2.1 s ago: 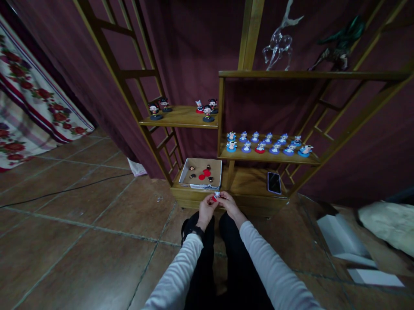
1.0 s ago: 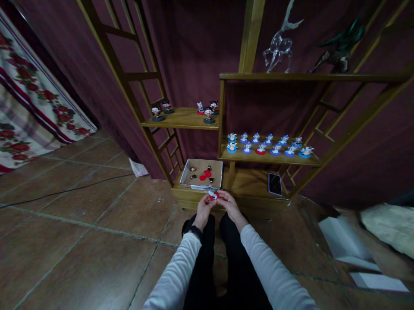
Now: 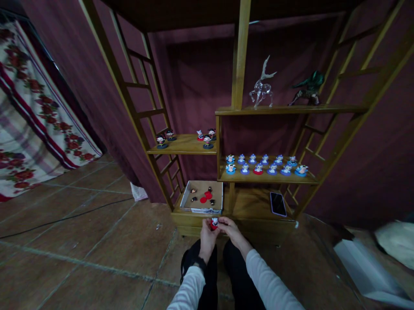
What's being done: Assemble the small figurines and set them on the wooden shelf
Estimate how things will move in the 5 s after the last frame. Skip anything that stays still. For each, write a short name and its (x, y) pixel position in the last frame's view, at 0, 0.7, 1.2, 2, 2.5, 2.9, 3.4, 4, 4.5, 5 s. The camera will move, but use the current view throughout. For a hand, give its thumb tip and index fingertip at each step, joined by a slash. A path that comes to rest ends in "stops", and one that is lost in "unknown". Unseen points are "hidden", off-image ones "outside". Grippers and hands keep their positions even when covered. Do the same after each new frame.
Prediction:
left hand: (221, 227)/(213, 222) (220, 228)/(216, 220) (219, 225)/(213, 219) (218, 226)/(214, 218) (218, 228)/(216, 217) (216, 222)/(214, 218) (214, 221)/(213, 219) stops

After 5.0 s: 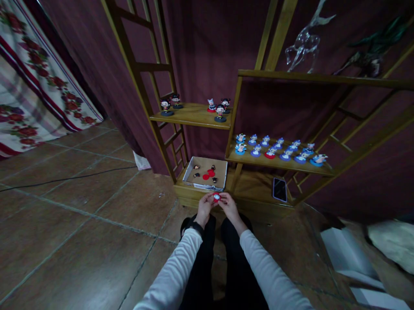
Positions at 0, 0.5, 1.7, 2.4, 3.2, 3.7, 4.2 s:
white cat figurine: (217, 197) (219, 199) (217, 196) (206, 197) (203, 196) (182, 162) (178, 109)
red round base: (215, 200) (216, 198) (210, 200) (204, 204) (202, 203) (183, 167) (180, 116)
left hand: (215, 196)/(215, 195) (217, 199)/(217, 196) (209, 197)/(209, 195) (203, 198)/(206, 196) (202, 198)/(204, 195) (190, 170)/(189, 163) (188, 120)/(181, 112)
right hand: (218, 201)/(219, 196) (219, 200)/(218, 198) (214, 197)/(213, 194) (207, 201)/(204, 198) (205, 200)/(202, 200) (211, 192)/(208, 189) (231, 213)/(226, 209)

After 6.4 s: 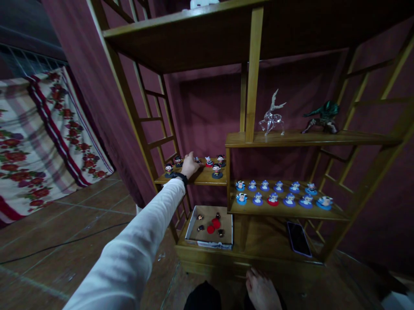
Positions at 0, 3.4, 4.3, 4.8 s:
left hand: (203, 165)/(195, 153) (201, 160)/(192, 149) (206, 240)/(206, 236) (208, 236)/(211, 231)

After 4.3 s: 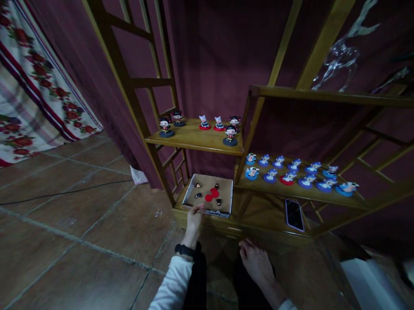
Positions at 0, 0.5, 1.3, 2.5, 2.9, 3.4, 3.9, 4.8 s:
red round base: (209, 197) (209, 197) (209, 197) hidden (209, 205) (213, 230) (222, 238) hidden
small dark-haired figurine: (219, 201) (219, 201) hidden (222, 193) (223, 201) (224, 226) (231, 232) (239, 234)
left hand: (205, 209)/(204, 205) (207, 204)/(209, 200) (197, 196)/(197, 194) unknown

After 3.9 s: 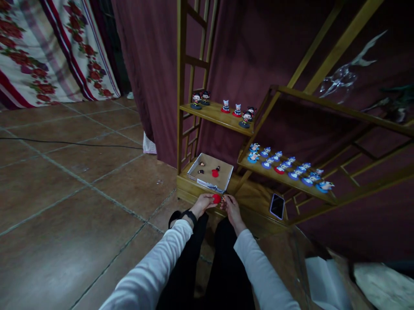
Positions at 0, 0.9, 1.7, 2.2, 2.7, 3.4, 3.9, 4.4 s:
left hand: (217, 199)/(217, 197) (219, 209)/(224, 206) (217, 199)/(218, 196) stops

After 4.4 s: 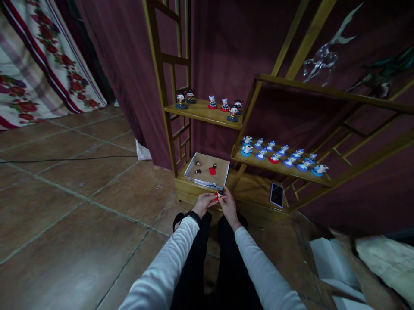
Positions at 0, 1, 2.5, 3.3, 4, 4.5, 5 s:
right hand: (220, 198)/(224, 188) (219, 198)/(219, 195) (222, 198)/(222, 191) (226, 199)/(225, 194) (220, 197)/(220, 193) stops

